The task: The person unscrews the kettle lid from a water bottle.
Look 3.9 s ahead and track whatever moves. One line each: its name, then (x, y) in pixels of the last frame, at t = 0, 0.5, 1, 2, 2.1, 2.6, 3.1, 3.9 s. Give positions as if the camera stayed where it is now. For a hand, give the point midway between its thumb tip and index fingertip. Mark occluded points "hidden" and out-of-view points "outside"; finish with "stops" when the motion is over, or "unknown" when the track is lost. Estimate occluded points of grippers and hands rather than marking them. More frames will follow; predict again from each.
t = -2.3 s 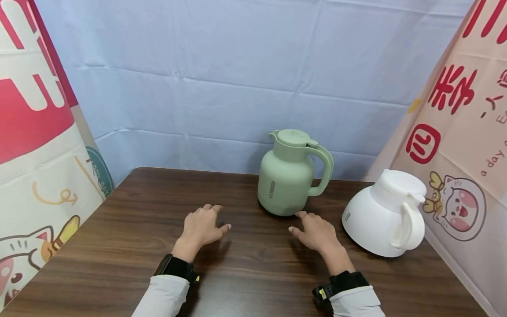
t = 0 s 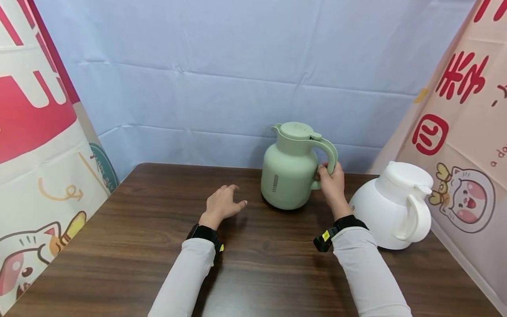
green thermos kettle: (290, 173) (290, 172) (290, 172) (287, 184) (287, 185) (283, 191) (278, 198) (272, 204)
green kettle lid with white stopper: (296, 130) (296, 130) (296, 131) (292, 141) (292, 142) (289, 147) (283, 153) (276, 158)
left hand: (249, 195) (251, 194) (252, 195) (246, 205) (245, 205) (242, 208) (237, 212) (232, 214)
right hand: (327, 164) (330, 168) (331, 170) (331, 182) (330, 183) (327, 187) (325, 194) (320, 197)

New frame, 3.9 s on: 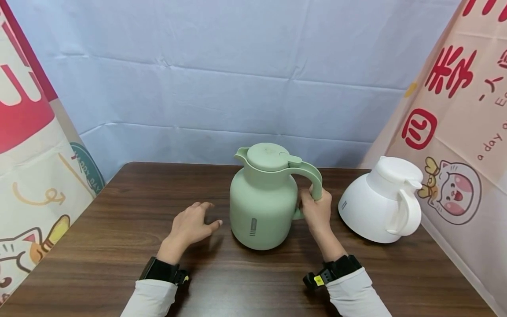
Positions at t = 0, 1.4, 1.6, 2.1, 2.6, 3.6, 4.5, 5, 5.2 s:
left hand: (224, 214) (237, 177) (241, 173) (257, 164) (274, 160) (288, 159) (293, 155) stops

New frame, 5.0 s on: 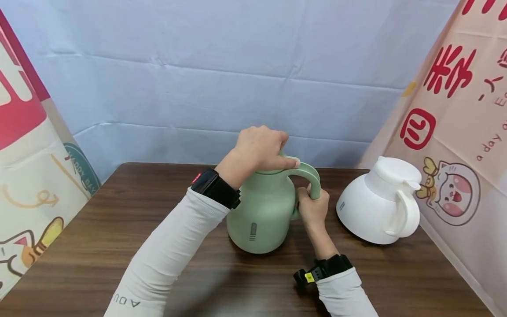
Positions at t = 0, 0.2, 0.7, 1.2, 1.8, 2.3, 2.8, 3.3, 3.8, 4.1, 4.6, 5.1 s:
left hand: (292, 159) (291, 160) (292, 159) (293, 160) (291, 152) (289, 149) (286, 145) (279, 141) (276, 143) (272, 142) (261, 142) (256, 147)

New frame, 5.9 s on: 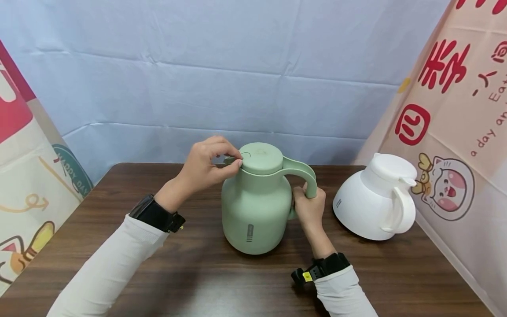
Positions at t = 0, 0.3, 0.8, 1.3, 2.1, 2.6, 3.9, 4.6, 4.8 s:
left hand: (246, 161) (246, 164) (251, 170) (260, 176) (288, 174) (294, 162) (290, 166) (280, 160) (283, 160)

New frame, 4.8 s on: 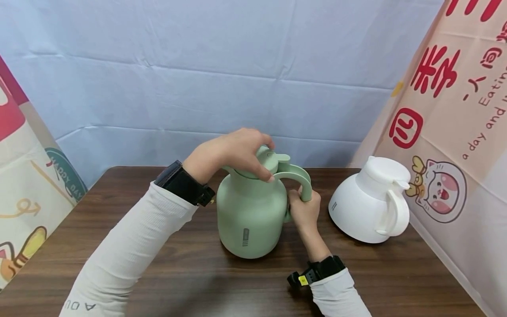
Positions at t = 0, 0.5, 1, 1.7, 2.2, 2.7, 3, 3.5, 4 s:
green kettle lid with white stopper: (256, 161) (256, 162) (256, 163) (259, 155) (258, 154) (248, 149) (236, 153) (209, 158) (192, 167)
left hand: (278, 164) (277, 161) (276, 163) (277, 158) (275, 157) (267, 144) (254, 147) (229, 151) (212, 161)

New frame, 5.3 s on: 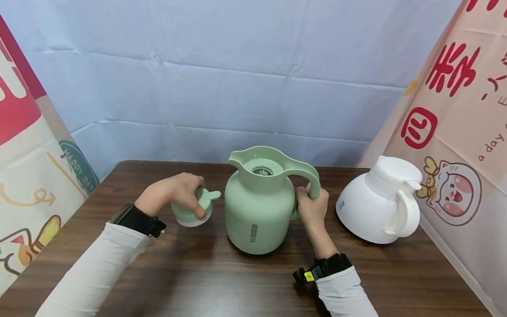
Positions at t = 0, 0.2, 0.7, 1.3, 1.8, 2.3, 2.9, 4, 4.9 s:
green kettle lid with white stopper: (193, 206) (191, 209) (191, 217) (186, 237) (191, 233) (185, 237) (193, 226) (197, 234) (196, 235)
left hand: (210, 202) (209, 205) (208, 212) (200, 227) (200, 223) (192, 227) (189, 227) (193, 238) (198, 237)

